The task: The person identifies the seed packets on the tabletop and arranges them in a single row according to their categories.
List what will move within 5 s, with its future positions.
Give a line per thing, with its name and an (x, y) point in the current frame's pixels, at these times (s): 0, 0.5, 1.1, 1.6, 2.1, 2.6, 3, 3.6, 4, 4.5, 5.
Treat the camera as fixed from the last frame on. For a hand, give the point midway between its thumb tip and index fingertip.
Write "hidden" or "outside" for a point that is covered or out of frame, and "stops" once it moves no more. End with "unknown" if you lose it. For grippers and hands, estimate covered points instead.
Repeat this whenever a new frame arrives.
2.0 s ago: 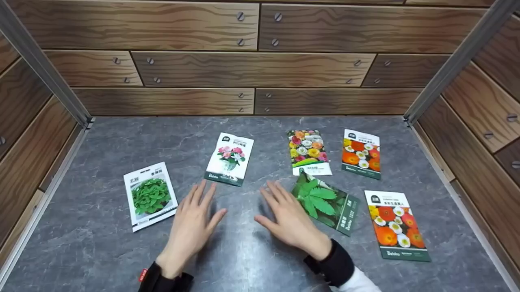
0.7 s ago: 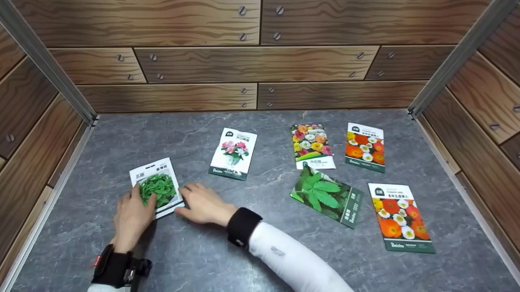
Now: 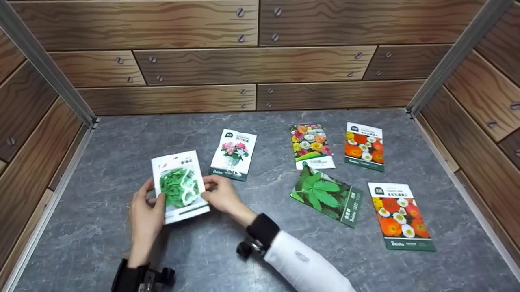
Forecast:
white seed packet with green mint leaves: (180, 187) (202, 191) (201, 203) (206, 214) (206, 215) (188, 214) (178, 209) stops
left hand: (167, 190) (189, 189) (193, 202) (201, 217) (213, 222) (195, 220) (184, 216) (183, 207) (208, 201) (222, 195) (238, 169)
right hand: (212, 191) (233, 192) (229, 210) (233, 223) (228, 230) (212, 228) (200, 224) (204, 220) (229, 208) (250, 196) (255, 174)

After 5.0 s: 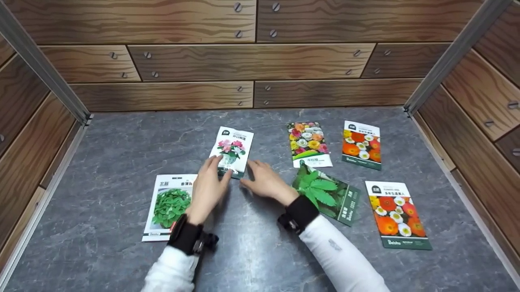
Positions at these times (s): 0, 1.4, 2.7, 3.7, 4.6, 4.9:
white seed packet with pink flowers: (230, 152) (243, 169) (237, 202) (237, 203) (222, 205) (219, 206)
left hand: (235, 167) (230, 180) (231, 219) (245, 212) (230, 214) (226, 215)
right hand: (252, 173) (271, 174) (260, 207) (258, 211) (242, 217) (238, 218)

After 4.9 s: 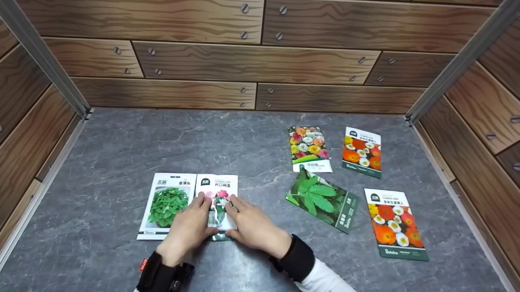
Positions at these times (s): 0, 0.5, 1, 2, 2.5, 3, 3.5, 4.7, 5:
green seed packet with mimosa leaf: (323, 200) (323, 200) (323, 200) (323, 200) (323, 200) (320, 205) (300, 189) (285, 188) (284, 189)
left hand: (223, 216) (222, 216) (224, 209) (277, 199) (303, 200) (300, 195) (274, 180) (271, 185) (272, 186)
right hand: (235, 220) (234, 220) (239, 210) (326, 193) (341, 200) (338, 203) (328, 191) (312, 189) (312, 187)

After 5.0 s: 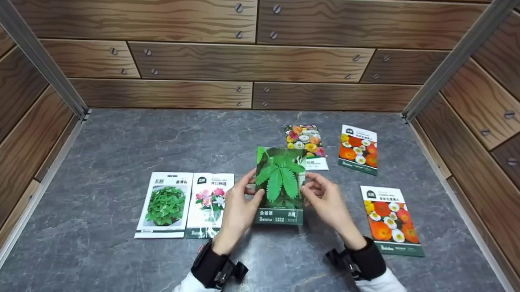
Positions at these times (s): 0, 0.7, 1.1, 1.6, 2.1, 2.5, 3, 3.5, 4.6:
green seed packet with mimosa leaf: (279, 187) (261, 186) (262, 199) (265, 208) (265, 209) (261, 208) (257, 208) stops
left hand: (268, 184) (249, 184) (253, 197) (258, 208) (269, 223) (265, 223) (263, 222) stops
right hand: (308, 184) (289, 177) (288, 192) (285, 206) (285, 216) (281, 216) (277, 217) stops

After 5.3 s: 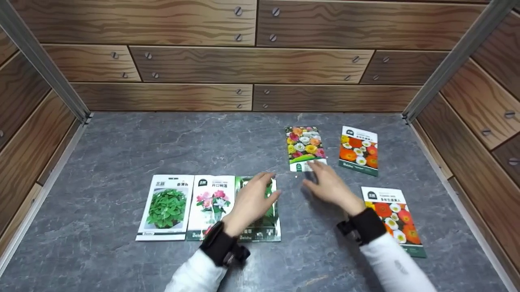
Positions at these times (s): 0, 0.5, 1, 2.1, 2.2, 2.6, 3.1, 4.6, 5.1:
seed packet with multicolored flowers: (306, 148) (306, 148) (303, 148) (297, 168) (297, 169) (304, 176) (311, 180) (305, 208) (304, 208)
left hand: (286, 185) (297, 165) (301, 165) (284, 174) (284, 177) (289, 183) (295, 184) (305, 227) (304, 225)
right hand: (312, 173) (322, 158) (321, 154) (318, 182) (320, 183) (328, 184) (334, 185) (321, 212) (319, 212)

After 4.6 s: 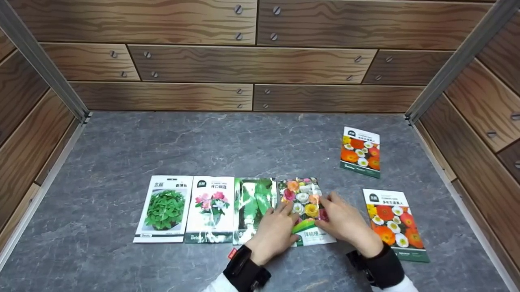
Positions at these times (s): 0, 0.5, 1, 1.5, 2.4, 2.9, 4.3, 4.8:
seed packet with orange and white poppies: (395, 225) (395, 225) (395, 225) (395, 225) (395, 225) (395, 225) (378, 210) (354, 198)
left hand: (305, 229) (304, 228) (302, 226) (302, 224) (302, 221) (311, 216) (359, 207) (338, 201)
right hand: (321, 214) (320, 215) (317, 215) (316, 213) (317, 211) (356, 214) (395, 205) (375, 191)

